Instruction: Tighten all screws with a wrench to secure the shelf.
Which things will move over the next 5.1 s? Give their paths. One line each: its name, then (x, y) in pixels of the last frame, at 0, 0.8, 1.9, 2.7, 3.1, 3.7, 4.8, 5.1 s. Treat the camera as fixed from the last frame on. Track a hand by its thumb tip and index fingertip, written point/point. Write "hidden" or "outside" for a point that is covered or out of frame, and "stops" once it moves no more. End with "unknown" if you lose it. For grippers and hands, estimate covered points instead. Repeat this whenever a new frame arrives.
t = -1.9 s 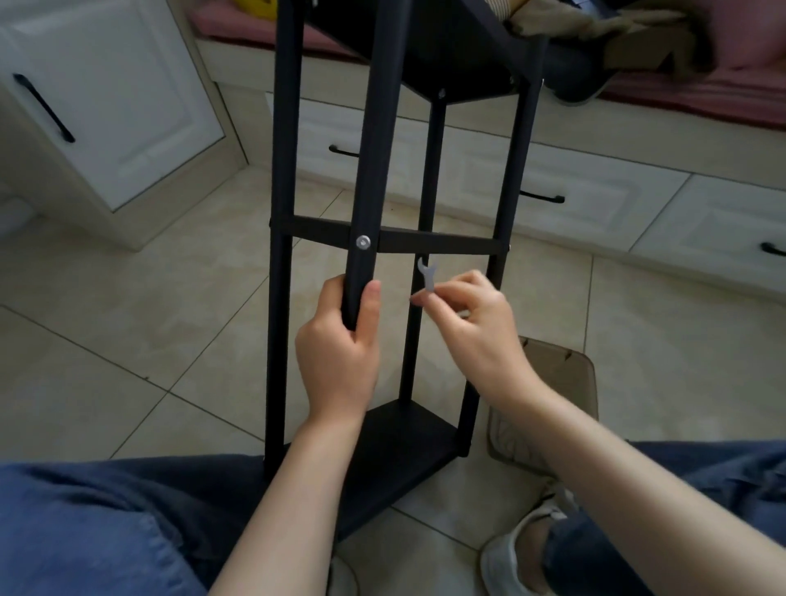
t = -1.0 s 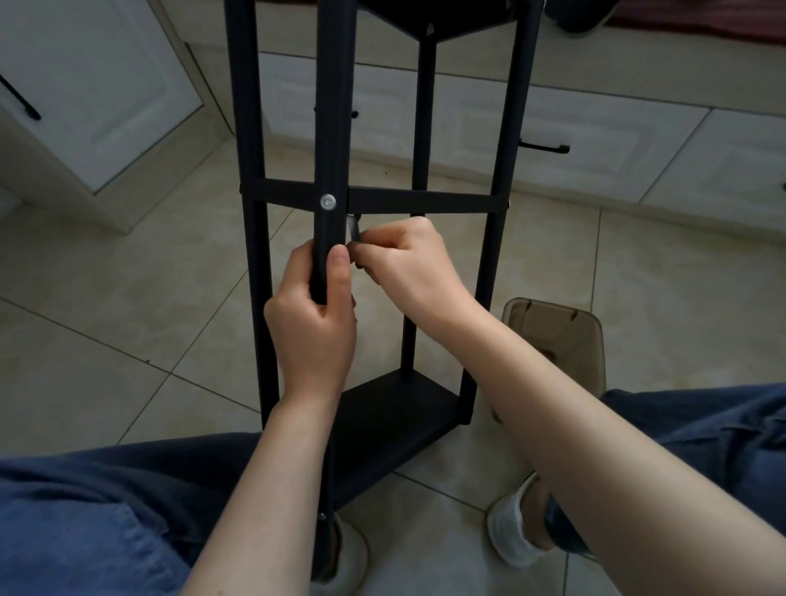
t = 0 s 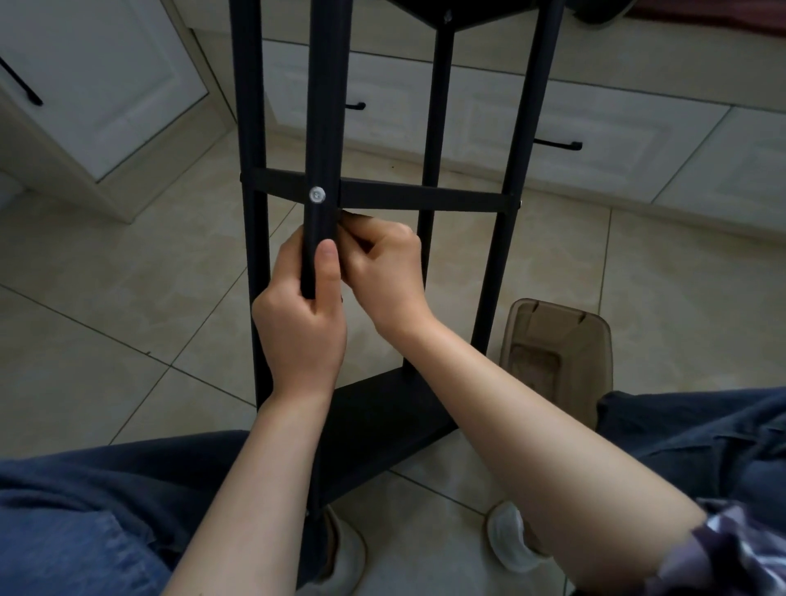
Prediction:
small silver wrench: (358, 225) (354, 232) hidden (344, 225) (342, 220) hidden hidden (518, 176)
left hand: (320, 241)/(322, 230) (321, 239)/(327, 231) (322, 239)/(327, 227) (311, 237)/(324, 233) (314, 236)/(327, 232) (310, 235)/(319, 223) (326, 262)/(324, 256) (317, 272)/(311, 269)
right hand: (336, 230)/(326, 237) (353, 249)/(340, 267) (332, 220)/(321, 234) (345, 238)/(335, 262) (343, 226)/(332, 252) (329, 221)/(321, 233) (493, 189)/(486, 211) (517, 193)/(511, 208)

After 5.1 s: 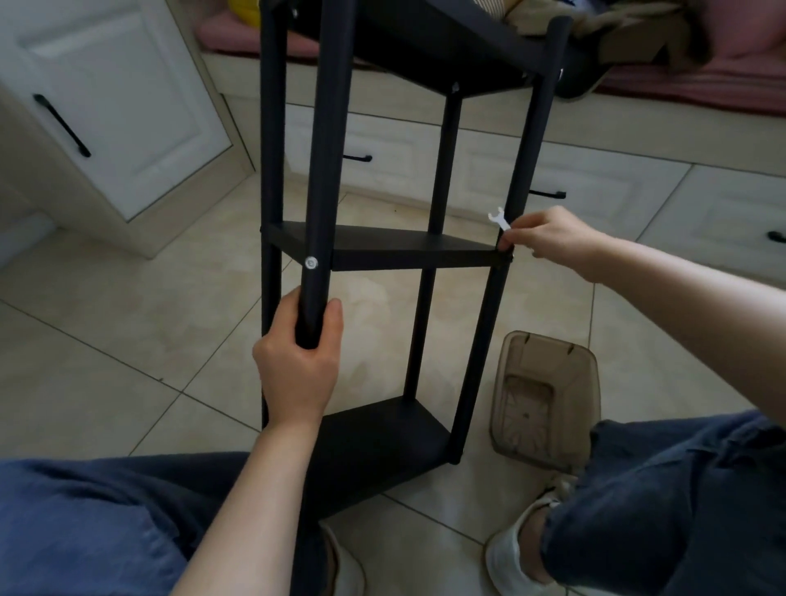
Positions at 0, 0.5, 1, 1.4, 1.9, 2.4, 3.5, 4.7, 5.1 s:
black three-tier shelf: (383, 247) (389, 248) (381, 261) (393, 258) (432, 238) (443, 249) (425, 250) (429, 260) (432, 257)
small silver wrench: (502, 224) (502, 213) (509, 162) (489, 106) (438, 100) (399, 106) (427, 280) (393, 279) (391, 277)
left hand: (333, 300)/(327, 298) (325, 298)/(311, 300) (266, 295)/(268, 309) (270, 289)/(257, 267) (407, 282)/(404, 261) (427, 292)/(429, 283) (382, 283)/(383, 279) (380, 292)/(373, 270) (379, 296)/(372, 270)
right hand: (502, 237)/(497, 250) (500, 229)/(489, 237) (499, 183)/(480, 187) (478, 136)/(453, 151) (428, 128)/(409, 137) (392, 133)/(371, 146) (435, 289)/(433, 313) (390, 289)/(375, 300) (386, 283)/(378, 297)

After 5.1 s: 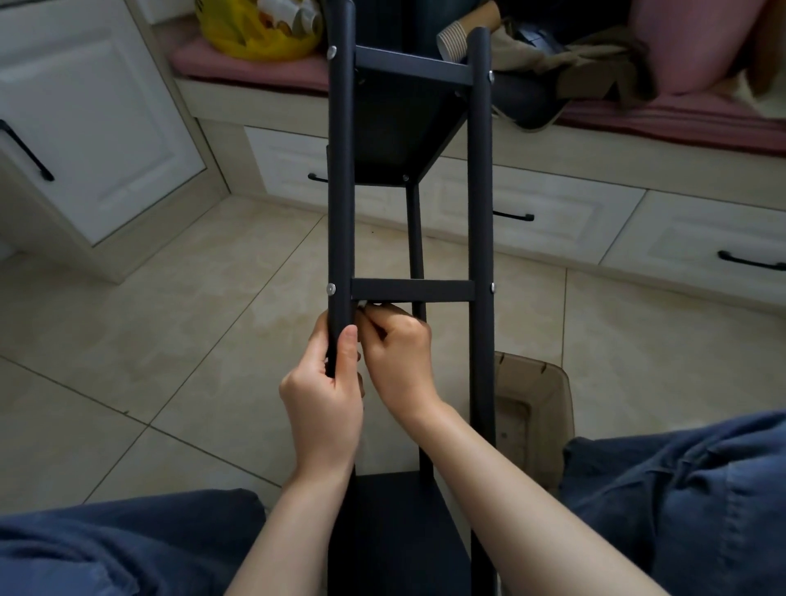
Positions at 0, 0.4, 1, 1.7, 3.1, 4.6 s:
small silver wrench: (362, 306) (373, 320) (369, 313) hidden (375, 313) (474, 270)
left hand: (348, 329)/(342, 301) (343, 331)/(345, 312) (352, 334)/(348, 309) (349, 331)/(346, 307) (357, 334)/(357, 311) (359, 342)/(348, 318)
right hand: (357, 313)/(349, 327) (372, 332)/(371, 363) (370, 320)/(368, 350) (362, 313)/(357, 327) (376, 319)/(365, 346) (472, 277)/(472, 305)

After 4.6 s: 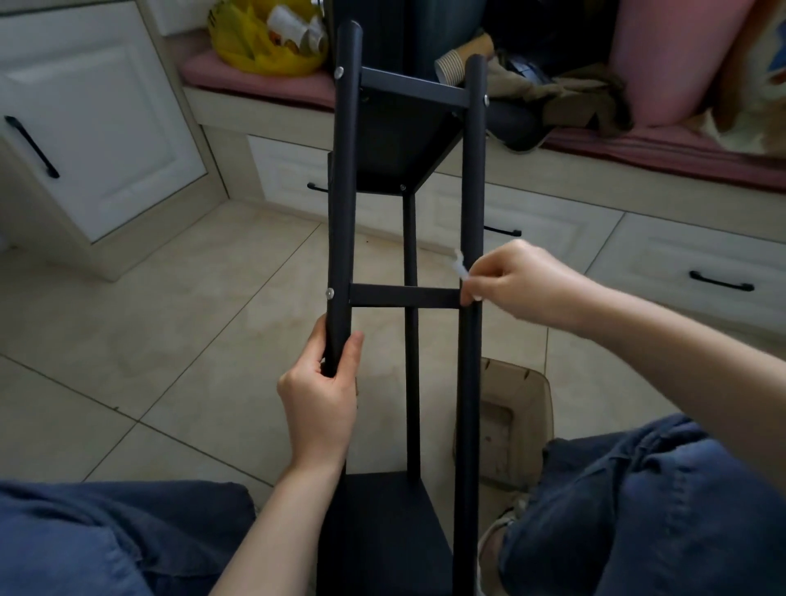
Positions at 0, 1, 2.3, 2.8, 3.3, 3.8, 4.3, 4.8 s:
black three-tier shelf: (393, 296) (384, 288) (379, 288) (389, 276) (369, 274) (361, 286) (369, 285) (368, 283)
small silver wrench: (463, 272) (446, 157) (366, 151) (431, 220) (395, 327) (358, 314) stops
left hand: (358, 332)/(347, 312) (327, 330)/(326, 315) (399, 348)/(384, 341) (397, 322)/(394, 323) (377, 314)/(372, 308) (349, 323)/(349, 309) (358, 313)/(351, 299) (344, 311)/(340, 295)
right hand: (461, 279)/(461, 303) (439, 179)/(428, 197) (367, 172)/(347, 187) (424, 234)/(412, 255) (392, 336)/(385, 357) (355, 316)/(343, 336) (355, 314)/(342, 319) (334, 314)/(324, 317)

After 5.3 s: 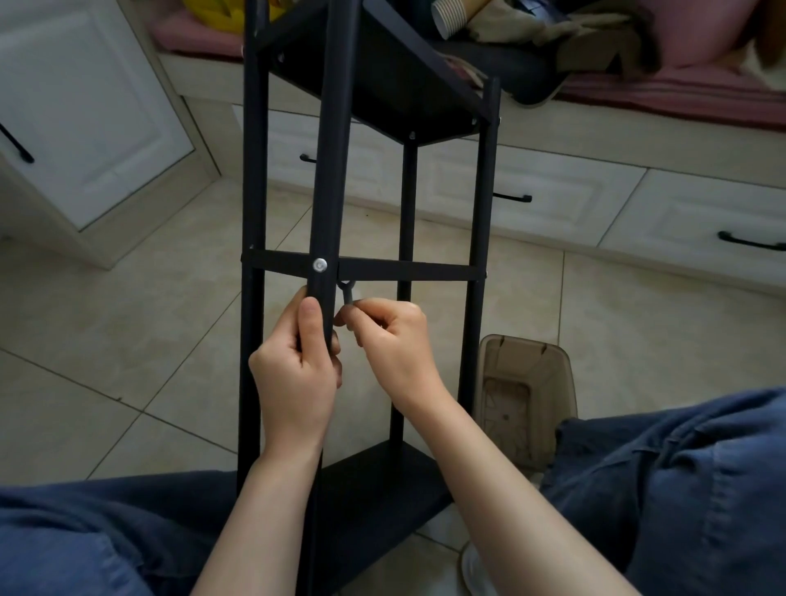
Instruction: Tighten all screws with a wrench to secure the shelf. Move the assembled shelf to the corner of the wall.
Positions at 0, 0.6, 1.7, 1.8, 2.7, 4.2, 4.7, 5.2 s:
black three-tier shelf: (364, 268) (378, 271) (404, 273) (407, 271) (407, 276) (457, 26) outside outside
small silver wrench: (348, 296) (351, 290) (500, 360) hidden hidden hidden hidden hidden
left hand: (308, 297)/(336, 316) (318, 303)/(340, 316) (377, 306)/(377, 295) (378, 301)/(381, 296) (378, 322)/(384, 327) outside outside outside
right hand: (348, 307)/(334, 323) (348, 297)/(337, 308) (493, 369)/(482, 385) (509, 381)/(497, 396) (525, 252)/(523, 255) outside outside outside

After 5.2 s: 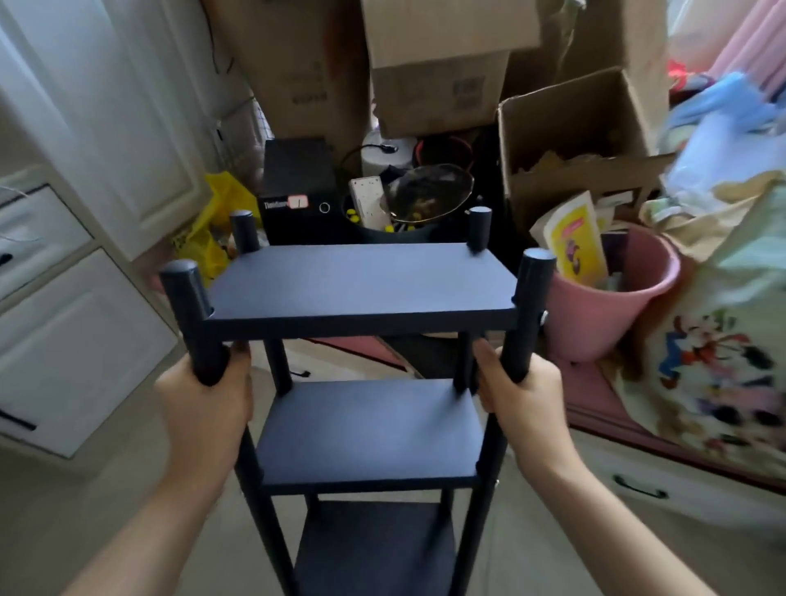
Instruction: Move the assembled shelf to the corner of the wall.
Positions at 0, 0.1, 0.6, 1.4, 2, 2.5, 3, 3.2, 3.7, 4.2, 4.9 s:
black three-tier shelf: (368, 418) (372, 427) hidden hidden hidden outside outside outside outside outside outside
left hand: (240, 341)/(240, 383) (220, 344)/(208, 394) (286, 396)/(159, 344) unknown
right hand: (479, 342)/(497, 385) (508, 343)/(527, 379) unknown

